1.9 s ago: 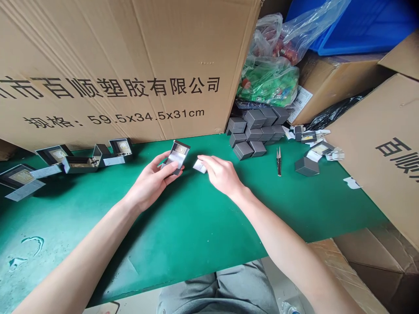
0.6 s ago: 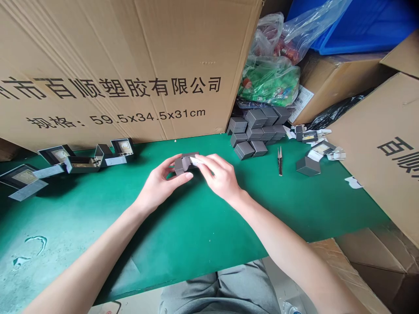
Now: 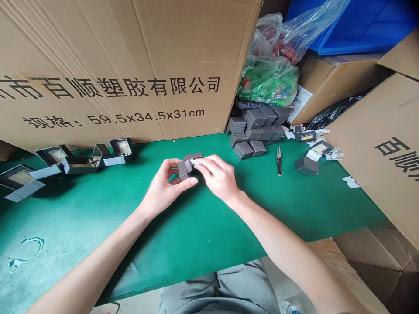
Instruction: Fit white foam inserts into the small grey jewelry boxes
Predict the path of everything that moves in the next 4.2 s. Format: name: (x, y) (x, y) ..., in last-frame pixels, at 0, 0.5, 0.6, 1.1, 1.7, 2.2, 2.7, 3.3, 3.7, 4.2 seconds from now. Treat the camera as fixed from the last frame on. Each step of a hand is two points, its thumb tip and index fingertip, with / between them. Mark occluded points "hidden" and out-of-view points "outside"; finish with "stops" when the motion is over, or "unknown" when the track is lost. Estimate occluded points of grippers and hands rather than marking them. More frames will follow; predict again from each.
small grey jewelry box: (189, 167) (189, 168) (192, 168) (194, 173) (199, 176) (198, 176) (196, 175) (193, 168) (191, 166) (187, 161)
left hand: (197, 179)/(184, 167) (197, 181)/(186, 169) (199, 182)/(187, 170) (199, 188)/(191, 172) (205, 197)/(194, 176) (204, 196)/(194, 176) (202, 192)/(193, 174) (197, 179)/(189, 169) (195, 176)/(187, 166) (192, 172)/(181, 161)
right hand: (198, 166)/(193, 164) (200, 164)/(197, 158) (201, 163)/(198, 154) (203, 166)/(195, 161) (205, 170)/(199, 170) (205, 169)/(200, 170) (203, 167)/(196, 166) (198, 164)/(195, 153) (205, 157)/(202, 150) (209, 155)/(203, 152)

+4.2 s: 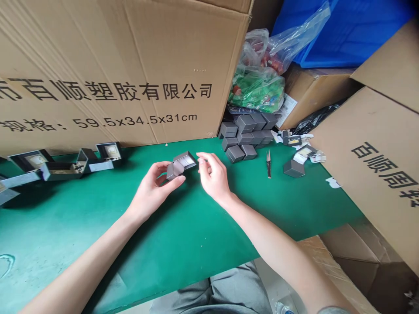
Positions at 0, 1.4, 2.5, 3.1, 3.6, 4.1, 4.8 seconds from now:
small grey jewelry box: (180, 166) (172, 163) (174, 166) (167, 161) (169, 163) (173, 168) (188, 172)
thin white lid insert: (187, 160) (171, 156) (173, 158) (166, 154) (168, 155) (174, 160) hidden
white foam insert: hidden hidden (315, 148) (191, 179) (193, 179) (192, 179) (188, 179)
left hand: (185, 177)/(175, 166) (180, 175)/(168, 154) (182, 177)/(172, 158) (176, 173)/(164, 153) (179, 175)/(166, 154) (180, 182)/(170, 154) (183, 181)/(181, 157)
right hand: (202, 159)/(196, 156) (301, 164)/(301, 156) (314, 151)/(315, 149) (193, 169)/(191, 171) (191, 190)/(188, 169) (193, 186)/(188, 176) (190, 185)/(181, 176)

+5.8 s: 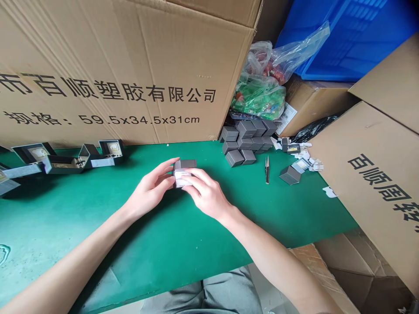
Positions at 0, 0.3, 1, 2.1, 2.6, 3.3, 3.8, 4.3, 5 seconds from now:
small grey jewelry box: (185, 172) (184, 169) (174, 168) (184, 175) (181, 174) (180, 174) (183, 179) stops
white foam insert: (183, 179) (181, 178) (179, 173) (186, 182) (184, 181) (183, 180) (185, 186) (184, 183) (185, 187)
left hand: (177, 175)/(178, 160) (178, 174)/(180, 160) (178, 176)/(175, 155) (185, 183)/(183, 160) (180, 176)/(181, 162) (184, 180)/(187, 169) (189, 187)/(191, 174) (190, 188)/(191, 171) (184, 180)/(190, 171)
right hand: (186, 186)/(177, 178) (185, 185)/(174, 180) (190, 177)/(189, 177) (191, 174)/(190, 175) (191, 175)/(190, 171) (189, 174)/(187, 171) (188, 176)/(188, 177) (186, 177)/(186, 172) (186, 181)/(185, 176)

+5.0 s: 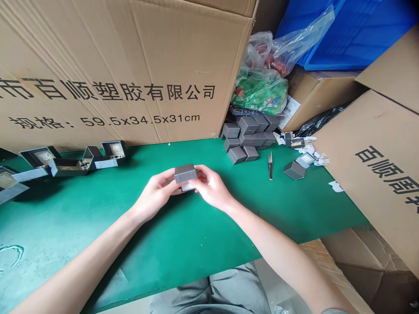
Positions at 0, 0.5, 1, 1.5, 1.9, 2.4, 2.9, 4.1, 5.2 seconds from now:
small grey jewelry box: (186, 177) (189, 179) (187, 173) (185, 174) (194, 172) (193, 177) (193, 182) (193, 186) (201, 182)
white foam insert: (187, 186) (188, 182) (188, 178) (187, 179) (198, 179) (198, 184) (199, 188) (199, 192) (204, 188)
left hand: (186, 178)/(192, 169) (189, 181)/(192, 170) (188, 178)/(191, 168) (189, 180)/(191, 169) (189, 179)/(194, 171) (192, 188)/(190, 177) (190, 193)/(194, 170) (191, 196)/(197, 177) (141, 158)/(145, 153)
right hand: (188, 179)/(188, 174) (191, 180)/(188, 174) (190, 172)/(188, 168) (187, 178)/(186, 167) (198, 171)/(197, 167) (195, 175)/(194, 172) (191, 179)/(195, 178) (187, 188)/(197, 181) (198, 179)/(201, 178)

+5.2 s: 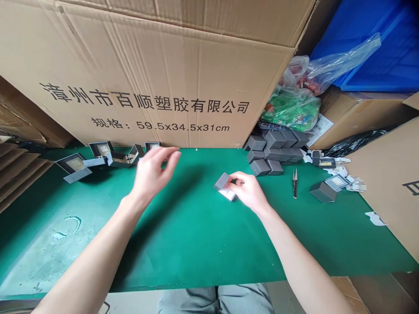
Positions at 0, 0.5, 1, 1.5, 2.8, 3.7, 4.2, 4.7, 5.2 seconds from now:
small grey jewelry box: (225, 187) (327, 182) (353, 198) (349, 197) (352, 196) (344, 194) stops
white foam insert: (228, 193) (326, 184) (347, 194) hidden hidden hidden hidden hidden hidden
small grey jewelry box: (153, 148) (152, 150) (167, 155) (168, 154) (169, 153) (170, 153) (170, 153) (181, 158) (189, 162)
left hand: (179, 158)/(180, 153) (159, 158)/(157, 160) (181, 168)/(181, 167) (184, 168)/(183, 168) (183, 167)/(181, 166) (186, 167)/(182, 166) (185, 168)/(183, 167) (191, 171)/(191, 167) (198, 177)/(199, 173)
right hand: (223, 184)/(225, 183) (328, 180)/(321, 175) (359, 197)/(354, 194) (351, 204)/(347, 202) (340, 194)/(344, 205) (334, 195)/(336, 189) (334, 196)/(335, 194) (344, 198)/(342, 197) (369, 191)/(369, 194)

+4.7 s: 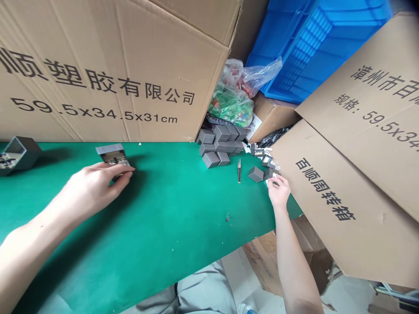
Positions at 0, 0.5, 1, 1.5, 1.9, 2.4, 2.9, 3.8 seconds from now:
small grey jewelry box: (114, 159) (127, 163) (137, 165) (141, 171) (145, 172) (145, 173) (148, 165) (156, 173)
bunch of white inserts: hidden (278, 176) (215, 160) (179, 159) (184, 157) stops
flat white insert: hidden hidden hidden (180, 172) (189, 167) (181, 176) (171, 179) (178, 184)
left hand: (129, 174)/(131, 169) (139, 179)/(143, 175) (145, 185)/(150, 180) (109, 158)/(114, 158) (148, 184)/(139, 151) (150, 189)/(140, 154) (154, 176)/(142, 152) (161, 186)/(150, 158)
right hand: (269, 180)/(268, 180) (282, 173)/(282, 175) (224, 162)/(225, 161) (181, 171)/(178, 161) (190, 163)/(190, 161) (180, 178)/(173, 172) (179, 169)/(170, 171) (183, 180)/(175, 167)

